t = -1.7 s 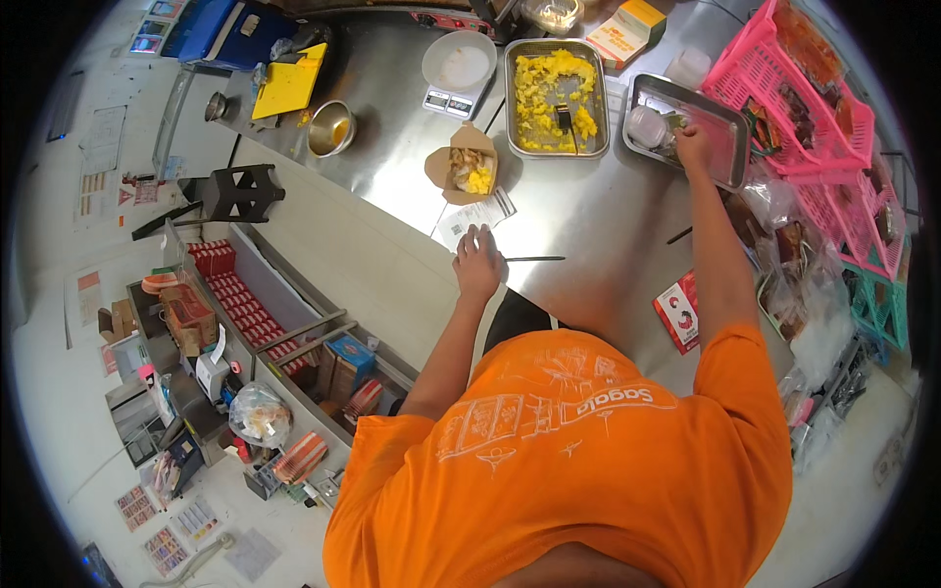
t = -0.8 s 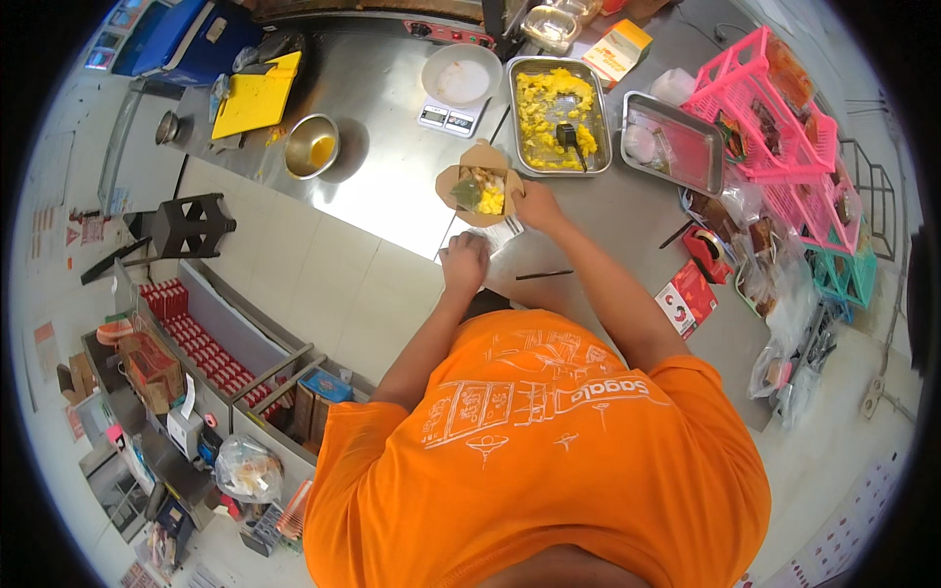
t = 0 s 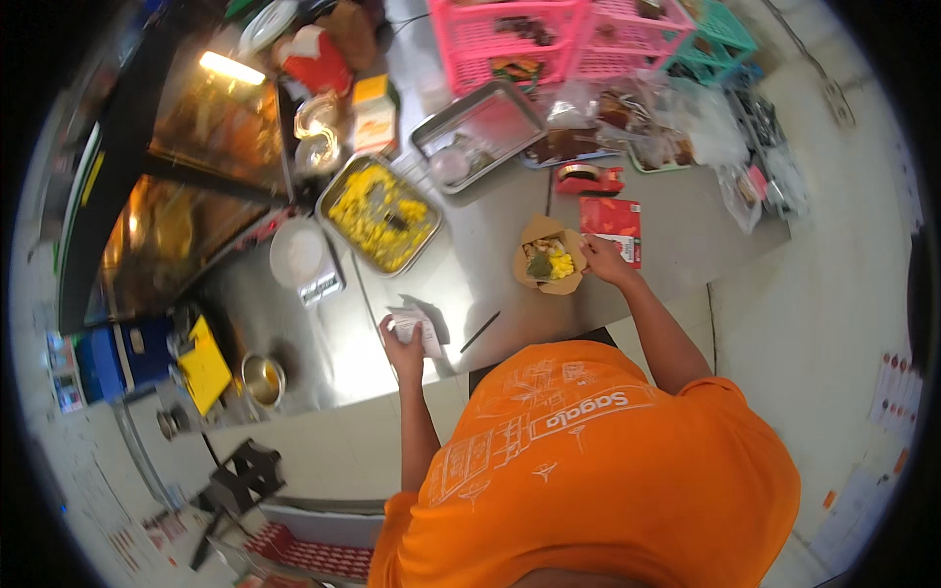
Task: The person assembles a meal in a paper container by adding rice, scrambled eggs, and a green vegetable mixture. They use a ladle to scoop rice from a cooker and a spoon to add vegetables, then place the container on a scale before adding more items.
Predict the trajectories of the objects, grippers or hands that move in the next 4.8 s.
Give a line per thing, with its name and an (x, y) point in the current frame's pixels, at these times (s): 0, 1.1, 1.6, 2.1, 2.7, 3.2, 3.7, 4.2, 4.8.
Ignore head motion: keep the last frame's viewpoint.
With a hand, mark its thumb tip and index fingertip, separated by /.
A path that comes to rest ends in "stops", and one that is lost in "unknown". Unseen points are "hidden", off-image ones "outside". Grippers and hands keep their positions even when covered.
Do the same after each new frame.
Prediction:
brown paper takeout box: (550, 257) hidden hidden hidden hidden (567, 245) (567, 245) (567, 245) (558, 246)
green sauce packet: (540, 265) hidden hidden hidden hidden (563, 253) (563, 253) (563, 253) (556, 255)
white printed receipt: (415, 329) (704, 124) (722, 112) (728, 127) (733, 151) (579, 253) (562, 238) (540, 295) (559, 299)
red-brown sauce packet: hidden hidden hidden hidden hidden (637, 1) (645, 52) (648, 212) hidden
left hand: (417, 325)/(394, 313) (694, 178)/(652, 107) (703, 181)/(657, 101) (702, 198)/(652, 119) (695, 220)/(643, 142) (571, 294)/(482, 272) (542, 271)/(474, 244) (530, 299)/(507, 286) (554, 295)/(531, 279)
right hand: (578, 243)/(576, 247) (665, 177)/(657, 185) (645, 19)/(647, 6) (604, 9)/(615, 2) outside outside (667, 51)/(645, 45) (654, 210)/(642, 200) (573, 249)/(573, 252)

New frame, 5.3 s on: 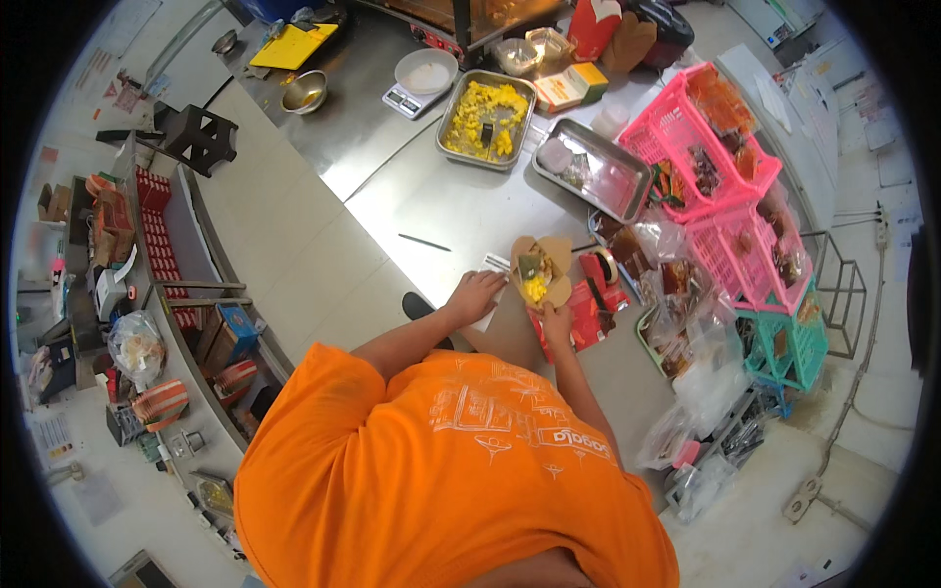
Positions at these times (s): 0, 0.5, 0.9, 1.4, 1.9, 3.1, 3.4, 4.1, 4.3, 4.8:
brown paper takeout box: (540, 272) (540, 273) (554, 255) (568, 246) (444, 202) (348, 119) stops
green sauce packet: (529, 266) (522, 268) (490, 247) (447, 220) (402, 194) (318, 101) (317, 85) hidden hidden hidden
translucent plastic bowl: (426, 73) (426, 73) (426, 73) (426, 73) (426, 73) (426, 73) (426, 73) (426, 73) (426, 73) (406, 89)
left hand: (493, 305)/(505, 280) (492, 304)/(501, 291) (393, 513)/(466, 508) (209, 463)/(228, 466) (128, 386)/(151, 384) (134, 135)/(143, 140) (174, 101)/(186, 108) (331, 151)/(335, 129) (347, 141)/(355, 113) (347, 145)/(352, 114)
right hand: (545, 300)/(539, 296) (552, 294)/(559, 281) (556, 275)/(557, 267) (547, 253)/(551, 246) (460, 231)/(465, 225) (332, 143)/(341, 143) (360, 122)/(360, 121) (429, 116)/(432, 131) (443, 99)/(448, 112) (419, 125)/(437, 126)

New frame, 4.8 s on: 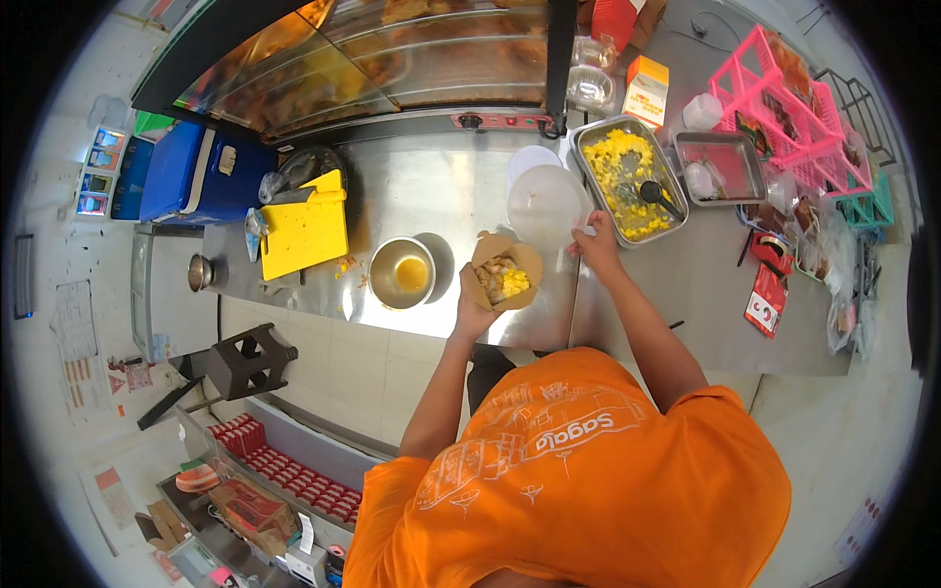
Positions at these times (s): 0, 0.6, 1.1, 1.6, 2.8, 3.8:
brown paper takeout box: (503, 275) (488, 249) (503, 246) (509, 253) (503, 255) (513, 247)
green sauce packet: hidden (587, 268) (566, 274) (556, 278) (556, 280) (570, 277)
translucent plastic bowl: (548, 206) (551, 248) (535, 251) (536, 253) (535, 255) (546, 252)
left hand: (516, 301)/(481, 262) (506, 276)/(457, 235) (495, 269)/(472, 232) (490, 273)/(505, 248) (489, 277)/(473, 249) (495, 265)/(485, 230)
right hand: (573, 230)/(588, 219) (571, 266)/(584, 249) (548, 270)/(561, 256) (541, 272)/(550, 265) (545, 274)/(552, 265) (557, 273)/(566, 262)

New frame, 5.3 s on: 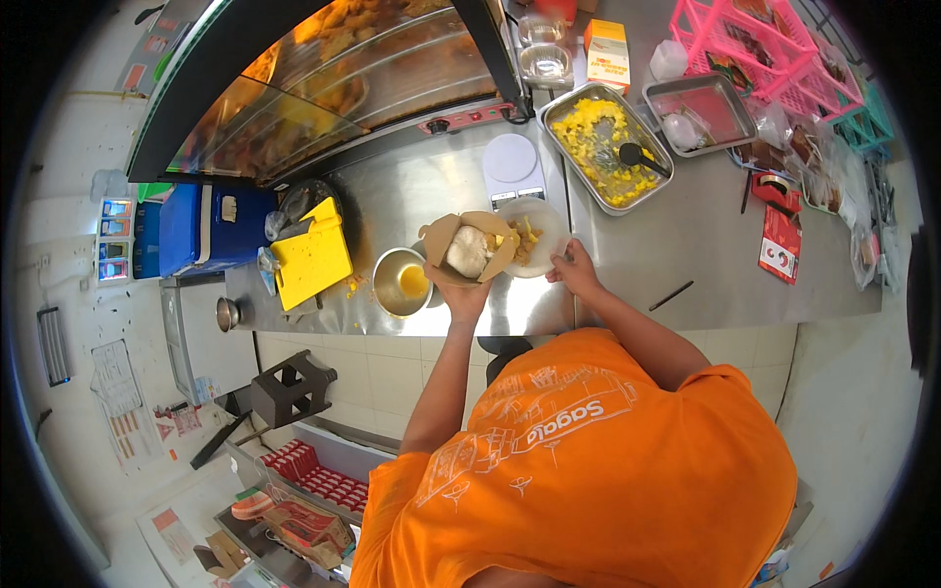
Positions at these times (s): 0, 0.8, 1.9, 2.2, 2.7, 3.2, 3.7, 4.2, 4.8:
brown paper takeout box: (468, 250) (481, 255) (427, 303) (366, 361) (277, 424) (228, 402) (205, 394) (189, 393) (173, 356)
green sauce packet: (566, 257) (564, 263) (585, 257) (475, 301) (272, 380) hidden hidden hidden hidden
small piece of scrambled egg: hidden hidden hidden (385, 336) (275, 410) (221, 397) (193, 382) (176, 371) hidden
left hand: (497, 261)/(440, 244) (476, 271)/(464, 249) (473, 306)/(416, 291) (402, 358)/(334, 356) (301, 420)/(257, 437) (246, 402)/(215, 413) (219, 396)/(196, 403) (198, 394)/(184, 402) (179, 357)/(170, 363)
right hand: (551, 256)/(556, 243) (550, 257)/(555, 246) (575, 264)/(587, 243) (448, 326)/(422, 282) (277, 392)/(256, 380) (221, 389)/(218, 390) (208, 379)/(209, 379) (176, 368)/(174, 369) (203, 316)/(206, 306)

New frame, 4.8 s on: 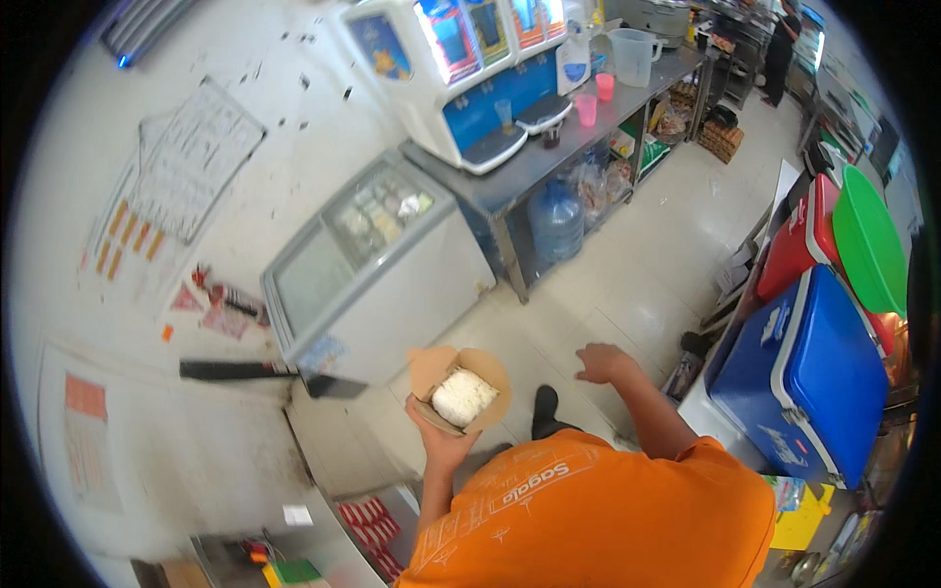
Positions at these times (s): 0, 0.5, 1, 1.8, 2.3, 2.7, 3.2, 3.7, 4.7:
brown paper takeout box: (460, 392) (566, 223) (679, 148) (738, 92) (798, 139) (833, 198) (860, 207) (887, 232) (907, 366)
left hand: (488, 419)/(422, 386) (576, 253)/(553, 203) (657, 163)/(668, 137) (662, 136)/(662, 142) (724, 121)/(722, 125) (757, 132)/(755, 133) (807, 170)/(806, 172) (884, 219)/(889, 241) unknown
right hand: (574, 376)/(579, 356) (580, 257)/(582, 207) (671, 157)/(693, 145) (732, 96)/(747, 98) (788, 131)/(803, 151) (826, 186)/(832, 205) (855, 196)/(859, 214) (883, 219)/(886, 244) (894, 328)/(893, 329)

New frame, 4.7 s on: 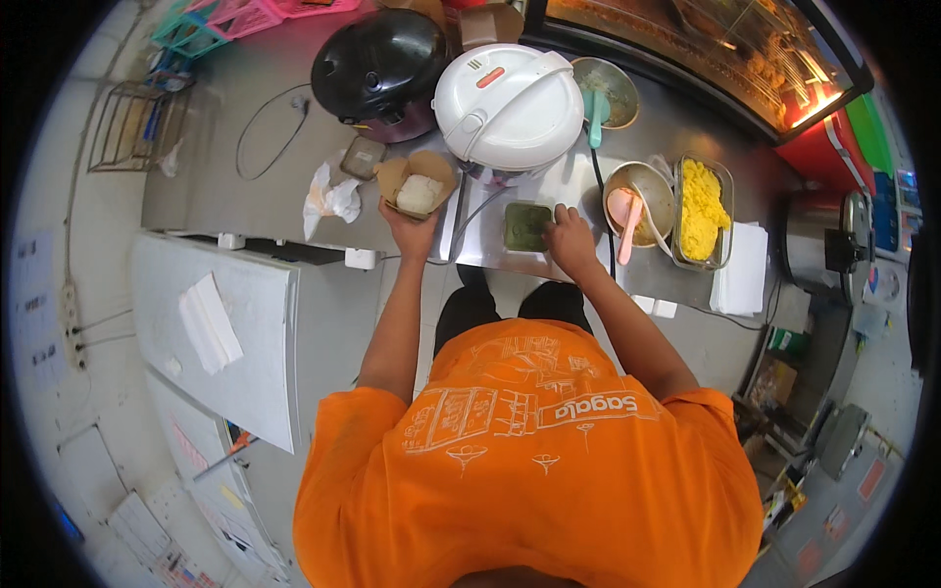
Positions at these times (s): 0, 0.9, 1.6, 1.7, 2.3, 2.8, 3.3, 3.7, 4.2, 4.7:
left hand: (440, 204)/(389, 189) (523, 249)/(512, 198) stops
right hand: (547, 235)/(552, 231) (526, 246)/(531, 245) (528, 251)/(535, 249) (526, 253)/(532, 252) (528, 250)/(531, 252) (535, 239)/(537, 235) (531, 236)/(529, 220) (531, 247)/(531, 228) (525, 253)/(530, 251) (540, 244)/(540, 243)

